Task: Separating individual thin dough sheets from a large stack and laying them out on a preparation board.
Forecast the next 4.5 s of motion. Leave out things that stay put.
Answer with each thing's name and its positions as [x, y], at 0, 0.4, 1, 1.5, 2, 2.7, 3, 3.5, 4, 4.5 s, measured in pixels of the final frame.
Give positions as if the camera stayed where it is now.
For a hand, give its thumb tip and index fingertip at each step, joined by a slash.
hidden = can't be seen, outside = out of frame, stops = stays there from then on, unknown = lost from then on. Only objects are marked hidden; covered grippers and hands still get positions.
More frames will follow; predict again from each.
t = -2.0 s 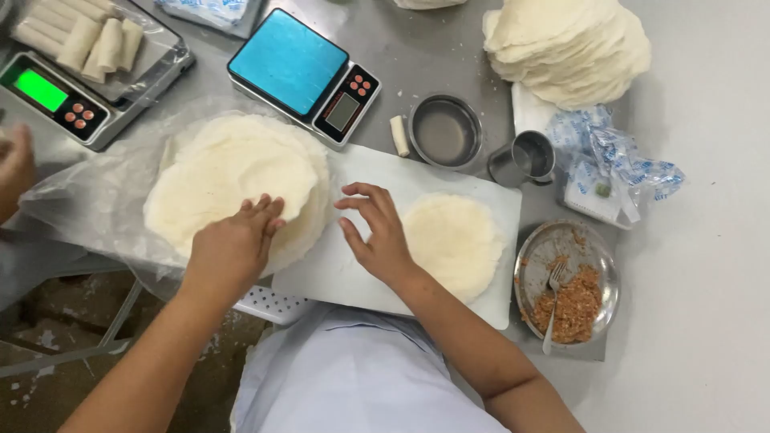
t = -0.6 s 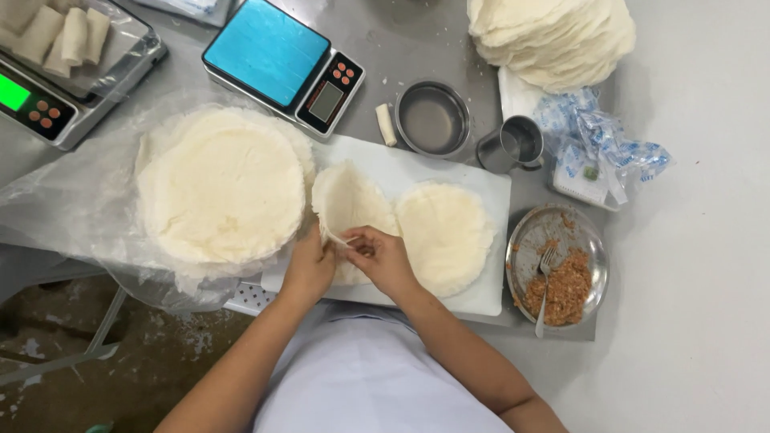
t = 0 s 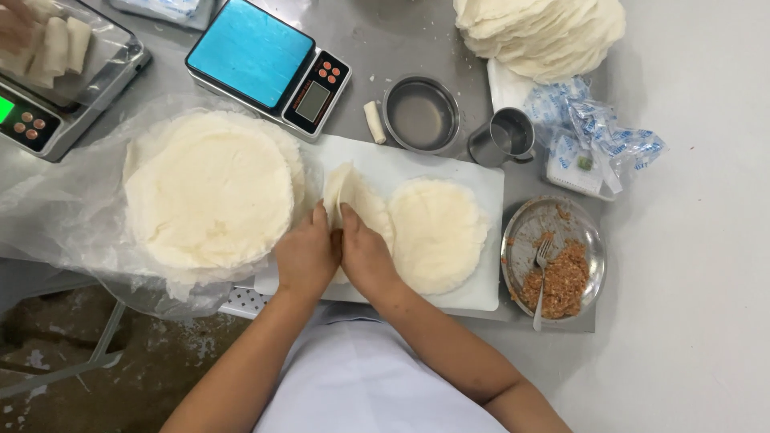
white perforated plastic stool: [244, 302] [244, 302] [244, 302] [244, 302] [239, 318] [306, 349] [325, 370] [333, 370] hidden hidden
bunch of round dough sheets: [357, 210] [340, 216] [233, 187] stops
thin round dough sheet: hidden hidden [417, 236] [361, 252] [361, 252] [361, 252] [361, 252] [361, 252] [368, 244] [357, 244]
left hand: [334, 233]/[318, 207] [325, 207]/[316, 213] [307, 252]/[333, 205] [279, 328]/[284, 347] [221, 305]/[185, 312] [313, 385]/[287, 388] [316, 388]/[307, 383] [314, 327]/[309, 330] [329, 284]/[340, 285] [313, 271]/[320, 229]
right hand: [341, 234]/[345, 206] [348, 212]/[355, 194] [439, 263]/[456, 223] [385, 262]/[384, 249] [536, 276]/[535, 271] [608, 263]/[608, 259] [598, 257]/[598, 253] [490, 262]/[487, 254] [344, 296]/[356, 269] [376, 252]/[363, 237]

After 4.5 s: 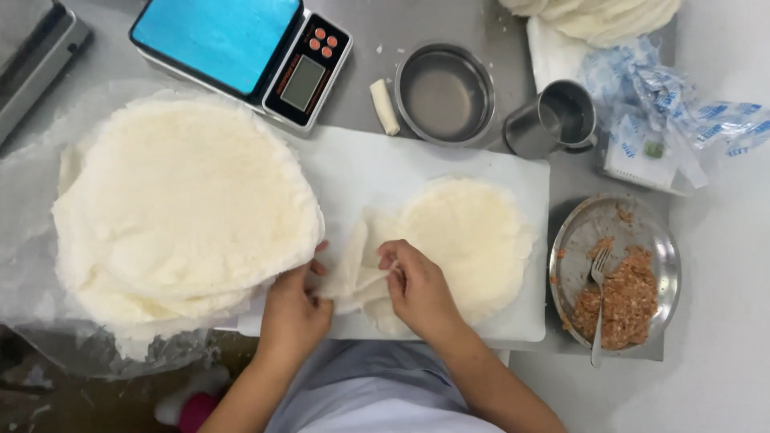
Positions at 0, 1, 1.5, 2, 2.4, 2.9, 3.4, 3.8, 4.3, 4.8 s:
bunch of round dough sheets: [202, 198] [202, 198] [202, 198] [202, 198] [202, 198] [205, 222] [320, 259] [322, 252] [337, 247] [326, 243]
thin round dough sheet: [373, 265] [549, 263] [457, 248] [476, 286] hidden hidden hidden hidden hidden hidden
thin round dough sheet: hidden [296, 268] [275, 255] [510, 242] [456, 261] [461, 267] stops
left hand: [319, 300]/[326, 245] [231, 236]/[237, 301] [238, 247]/[234, 228] [452, 242]/[494, 236] [389, 295]/[422, 285] [277, 337]/[268, 289] [274, 316]/[306, 317] [297, 321]/[303, 267] [303, 309]/[306, 260] [293, 278]/[304, 258]
right hand: [397, 274]/[381, 256] [602, 251]/[602, 241] [507, 246]/[512, 229] [532, 246]/[550, 226] [519, 296]/[490, 293] [318, 245]/[279, 239] [306, 336]/[320, 321] [316, 327]/[326, 328] [325, 289]/[326, 289] [326, 289]/[342, 289]

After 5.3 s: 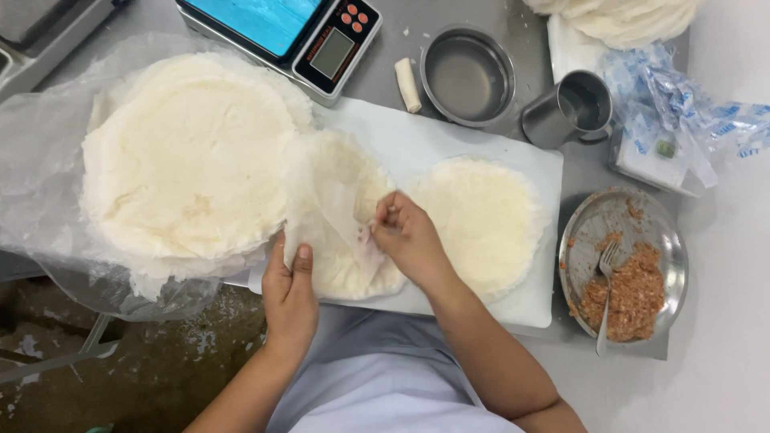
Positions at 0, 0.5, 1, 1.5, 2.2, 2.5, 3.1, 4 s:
bunch of round dough sheets: [334, 216] [336, 231] [362, 236] [358, 237] [376, 229] [339, 230] [172, 153] [172, 153]
thin round dough sheet: [359, 216] [391, 227] [538, 228] [484, 221] stops
thin round dough sheet: hidden hidden hidden hidden hidden hidden [393, 189] [389, 205]
left hand: [296, 245]/[304, 222] [319, 269]/[314, 243] [317, 243]/[303, 215] [296, 287]/[300, 269] [336, 276]/[338, 256] [300, 254]/[302, 232] [368, 249]/[357, 205] [333, 214]/[342, 230]
right hand: [372, 229]/[377, 221] [358, 208]/[363, 223] [575, 211]/[581, 183] [358, 277]/[368, 263] [344, 271]/[349, 251] [405, 261]/[395, 231] [382, 214]/[381, 213] [434, 206]/[440, 206]

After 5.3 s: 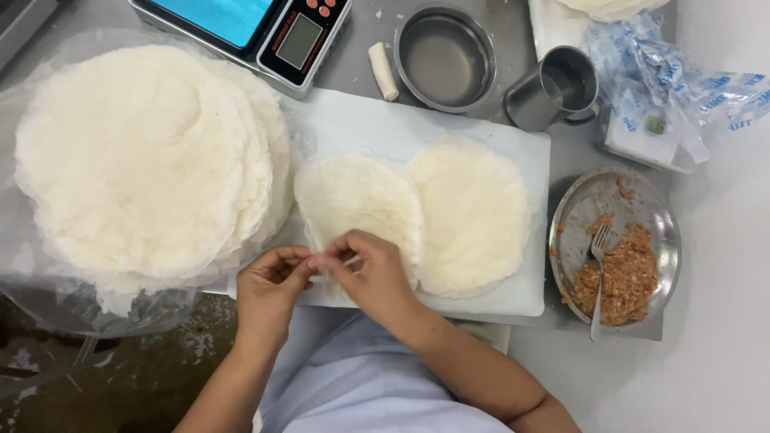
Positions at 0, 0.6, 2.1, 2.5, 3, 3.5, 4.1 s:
thin round dough sheet: [359, 214] [360, 226] [470, 219] stops
thin round dough sheet: hidden hidden [391, 258] [387, 226] [379, 231] [375, 230] [353, 251]
left hand: [317, 260]/[310, 253] [300, 290]/[307, 245] [340, 249]/[368, 202] [323, 262]/[322, 246] [327, 263]/[338, 255] [324, 268]/[324, 248] [320, 259]/[309, 236]
right hand: [317, 261]/[325, 257] [350, 255]/[340, 241] [413, 238]/[397, 200] [329, 266]/[338, 252] [348, 253]/[350, 251] [349, 267]/[352, 262] [356, 260]/[353, 226]

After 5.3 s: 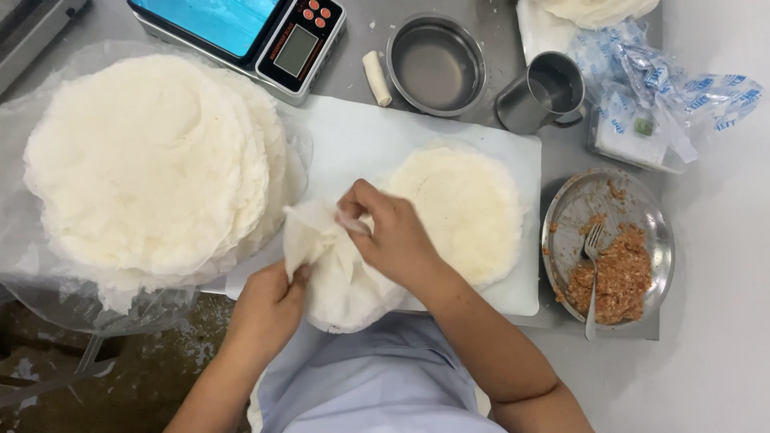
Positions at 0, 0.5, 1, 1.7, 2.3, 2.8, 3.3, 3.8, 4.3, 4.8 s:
thin round dough sheet: [343, 259] [354, 258] [362, 260] [475, 244] [454, 205] [433, 206] stops
thin round dough sheet: hidden hidden hidden [383, 304] [342, 241] [340, 238] [335, 256] [331, 278] [337, 276] [359, 285]
left hand: [305, 267]/[307, 289] [309, 256]/[298, 295] [322, 265]/[316, 296] [353, 270]/[356, 266] [294, 304]/[282, 275] [325, 301]/[298, 278] [305, 303]/[303, 282] [312, 288]/[312, 280] [292, 282]/[303, 266] [309, 291]/[334, 278]
right hand: [343, 215]/[355, 221] [352, 227]/[374, 220] [364, 241]/[383, 206] [549, 190]/[569, 202] [500, 192]/[534, 168] [317, 328]/[323, 289] [359, 271]/[364, 280] [315, 310]/[327, 251] [350, 267]/[341, 245] [373, 268]/[371, 264]

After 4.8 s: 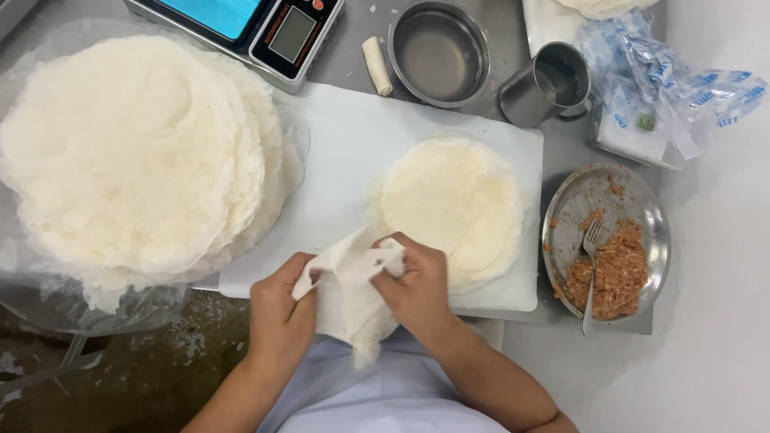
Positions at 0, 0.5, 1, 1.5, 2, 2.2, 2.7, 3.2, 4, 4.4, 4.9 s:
bunch of round dough sheets: [117, 150] [117, 150] [117, 150] [117, 150] [117, 150] [117, 150] [117, 150] [117, 150] [345, 185] [352, 201] [347, 216]
thin round dough sheet: [359, 283] [540, 223] [455, 214] [450, 208] [447, 215] [468, 220] hidden hidden hidden hidden hidden
thin round dough sheet: hidden [271, 250] [295, 229] [290, 230] [300, 208] [444, 264] [469, 217] stops
left hand: [307, 288]/[333, 276] [209, 255]/[214, 251] [268, 238]/[282, 249] [244, 209]/[250, 213] [283, 212]/[306, 225] [392, 240]/[426, 245] [405, 233]/[427, 229] [310, 248]/[333, 217] [287, 262]/[281, 239] [317, 269]/[315, 236] [281, 273]/[281, 251]
right hand: [373, 266]/[372, 261] [574, 222]/[573, 207] [508, 203]/[548, 178] [404, 252]/[411, 240] [475, 231]/[486, 222] [494, 259]/[494, 171] [506, 248]/[483, 237] [434, 244]/[438, 175] [387, 187]/[414, 138] [364, 233]/[376, 246] [366, 211]/[386, 182]

